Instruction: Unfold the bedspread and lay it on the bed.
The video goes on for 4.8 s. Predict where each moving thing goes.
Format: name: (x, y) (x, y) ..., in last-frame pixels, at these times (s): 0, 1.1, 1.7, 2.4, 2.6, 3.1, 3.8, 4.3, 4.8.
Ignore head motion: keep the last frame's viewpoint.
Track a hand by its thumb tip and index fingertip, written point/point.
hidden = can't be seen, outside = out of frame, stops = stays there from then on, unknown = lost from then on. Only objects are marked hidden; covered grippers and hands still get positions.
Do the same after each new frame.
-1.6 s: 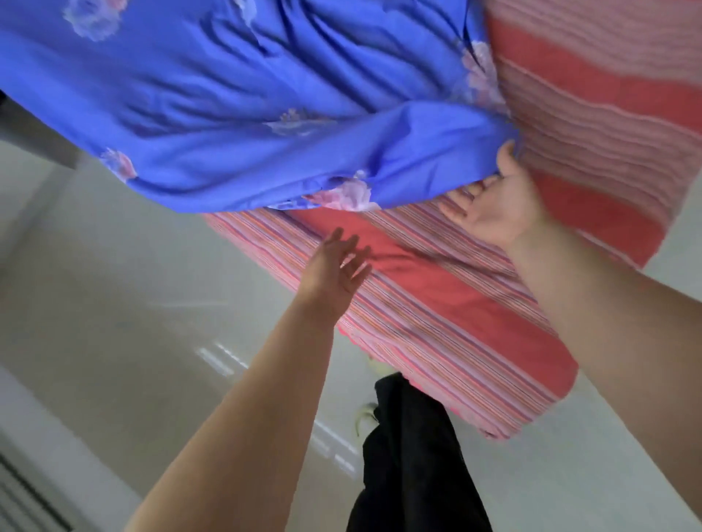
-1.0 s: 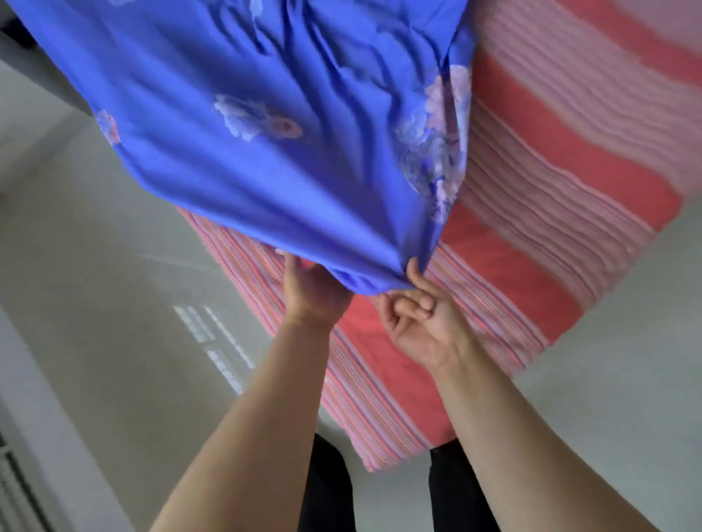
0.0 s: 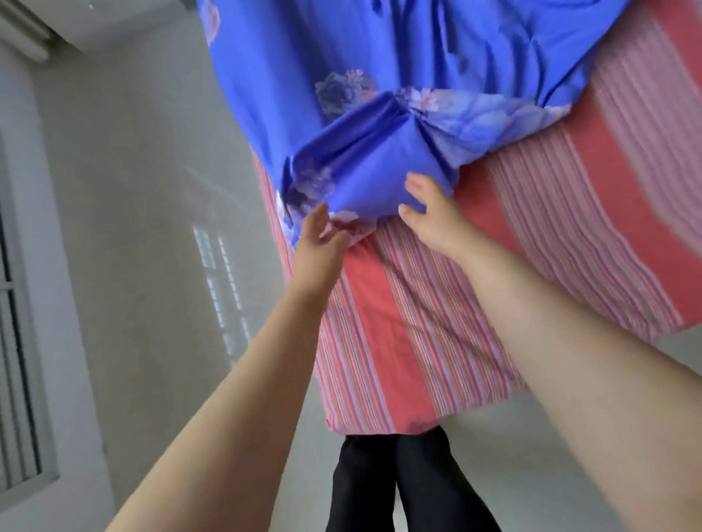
blue floral bedspread: (389, 77) (436, 50) (451, 111) (528, 173) (534, 196) (454, 268) (465, 311) (470, 313) (486, 268)
left hand: (348, 234)/(344, 207) (396, 191)/(390, 195) (455, 280)/(426, 283) (359, 369)/(359, 337) (384, 413)/(375, 398) (289, 481)/(276, 459) (464, 464)/(424, 431) (424, 469)/(431, 461) (465, 427)/(469, 406)
right hand: (399, 212)/(407, 184) (426, 161)/(432, 176) (517, 204)/(504, 191) (613, 351)/(578, 327) (595, 350)/(563, 322) (557, 420)/(525, 409) (525, 448)/(519, 440) (538, 464)/(525, 451) (560, 364)/(558, 354)

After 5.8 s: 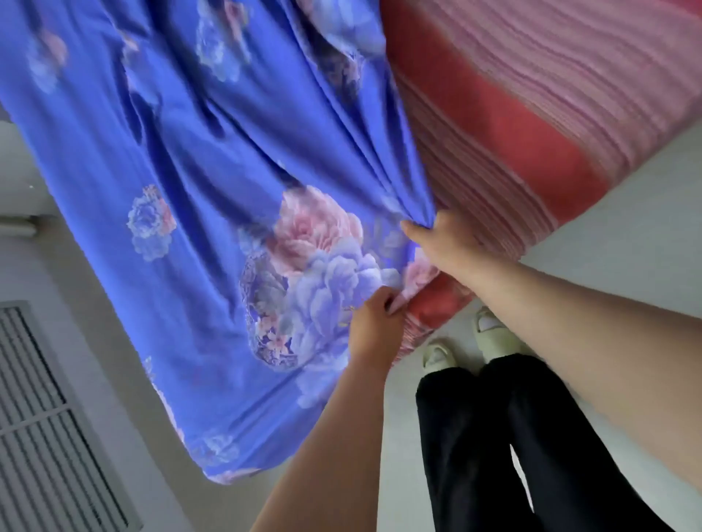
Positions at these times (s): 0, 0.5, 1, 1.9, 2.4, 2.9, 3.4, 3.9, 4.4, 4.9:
blue floral bedspread: (219, 186) (275, 183) (284, 218) (248, 217) (256, 147) (324, 61) (326, 61) (330, 97) (336, 188) (343, 225)
left hand: (402, 306)/(402, 309) (444, 350)/(444, 352) (400, 349)/(398, 347) (376, 351)/(377, 344) (421, 177)/(387, 171) (464, 127)/(418, 120) (466, 146)/(431, 136) (411, 232)/(389, 236) (398, 349)/(417, 345) (428, 377)/(432, 367)
right hand: (411, 224)/(429, 244) (478, 282)/(481, 296) (479, 323)/(479, 328) (498, 281)/(514, 275) (409, 69)/(428, 91) (645, 17)/(639, 45) (644, 41)/(635, 77) (583, 114)/(543, 146) (585, 205)/(555, 208) (611, 242)/(598, 241)

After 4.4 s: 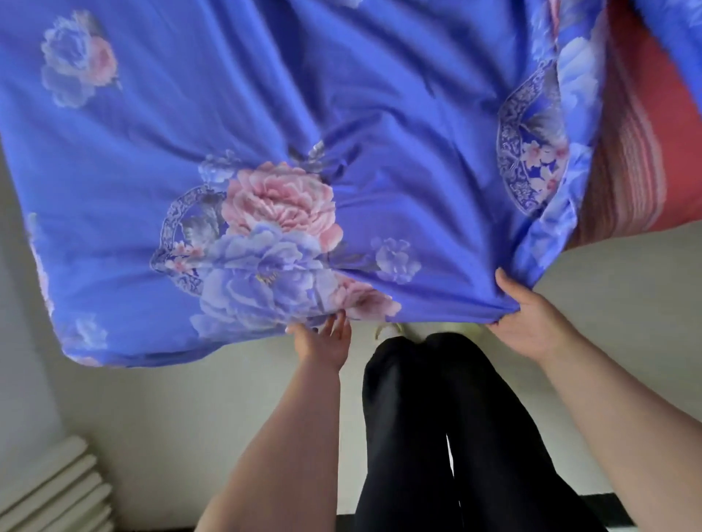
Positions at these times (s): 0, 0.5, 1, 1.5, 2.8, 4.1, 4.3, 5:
blue floral bedspread: (296, 143) (290, 182) (176, 16) stops
blue floral pillow: (678, 33) (678, 33) (678, 33) (678, 33) outside outside outside outside
blue floral pillow: hidden hidden hidden hidden outside outside outside (389, 125)
left hand: (295, 317)/(316, 318) (313, 347)/(321, 340) (305, 362)/(286, 363) (350, 324)/(336, 288) outside unknown
right hand: (494, 269)/(473, 259) (498, 306)/(491, 299) (509, 326)/(540, 329) (448, 289)/(456, 274) outside unknown

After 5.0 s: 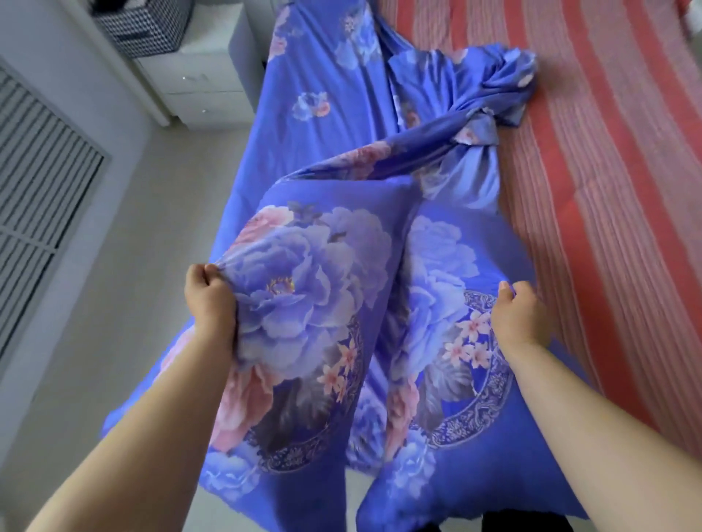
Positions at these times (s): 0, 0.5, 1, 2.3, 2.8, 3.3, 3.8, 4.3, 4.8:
blue floral bedspread: (362, 137) (362, 137) (362, 137) (362, 137) (362, 137) (427, 255) (454, 289) (508, 378) (601, 401)
blue floral pillow: (291, 335) (230, 359) (226, 397) (292, 358) stops
blue floral pillow: (472, 356) (451, 360) (454, 325) (290, 341) (272, 354) (193, 393) stops
left hand: (208, 269)/(215, 279) (208, 268)/(199, 300) (189, 329)/(160, 364) (200, 308)/(177, 274) (268, 357)/(245, 329) (386, 338)/(361, 341) (420, 355)/(423, 357) (614, 445)/(603, 462) (682, 484)/(637, 473)
right hand: (505, 285)/(511, 298) (467, 297)/(471, 307) (473, 257)/(478, 268) (221, 275)/(235, 282) (316, 354)/(316, 345) (418, 369)/(409, 364) (469, 338)/(461, 342) (542, 368)/(540, 378) (675, 391)/(676, 405)

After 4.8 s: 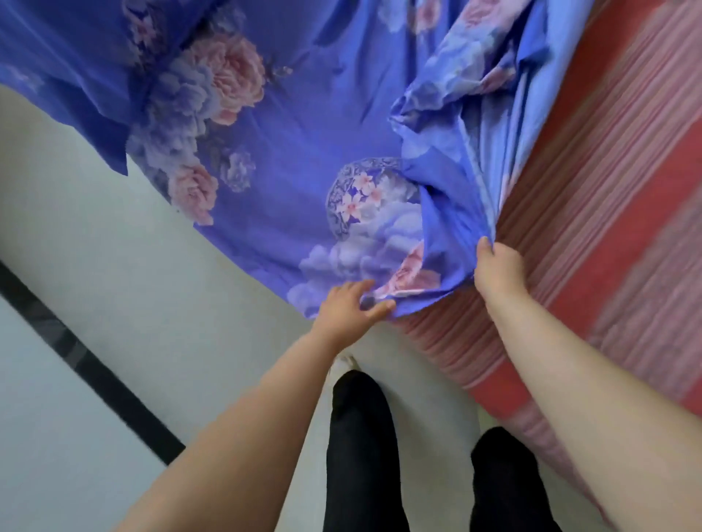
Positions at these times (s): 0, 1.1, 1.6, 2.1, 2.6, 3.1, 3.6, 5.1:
blue floral bedspread: (351, 143) outside outside outside outside outside outside outside
left hand: (392, 304)/(373, 285) (577, 441)/(586, 434) outside outside/(695, 525) outside outside outside outside
right hand: (483, 239)/(476, 260) (673, 326)/(650, 323) outside outside outside outside outside outside

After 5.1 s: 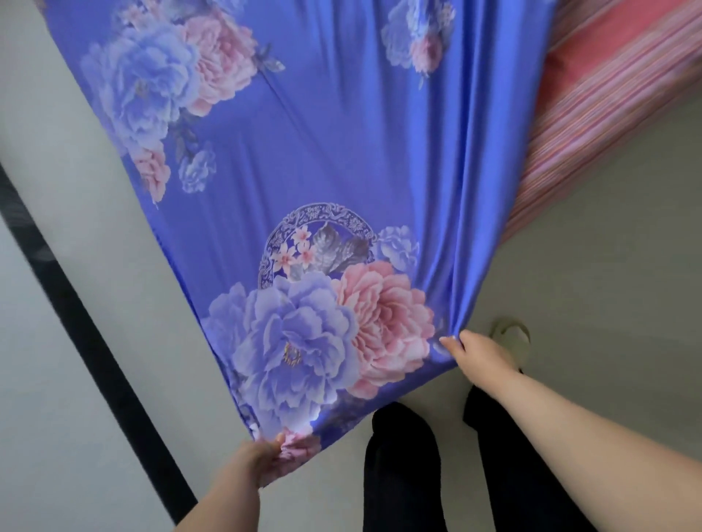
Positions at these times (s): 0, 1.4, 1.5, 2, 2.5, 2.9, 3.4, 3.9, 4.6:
blue floral bedspread: (324, 165) (353, 158) (353, 153) (370, 172) (379, 120) (392, 36) outside outside outside
left hand: (294, 434)/(281, 429) (278, 400)/(280, 386) (273, 399)/(276, 386) (275, 380)/(277, 384) (373, 257)/(352, 230) (535, 203)/(476, 182) (551, 213)/(486, 192) (692, 15)/(653, 15) outside
right hand: (440, 334)/(462, 354) (533, 250)/(537, 267) (531, 251)/(537, 271) (526, 273)/(532, 290) (568, 169)/(589, 159) (560, 37)/(547, 64) outside outside outside

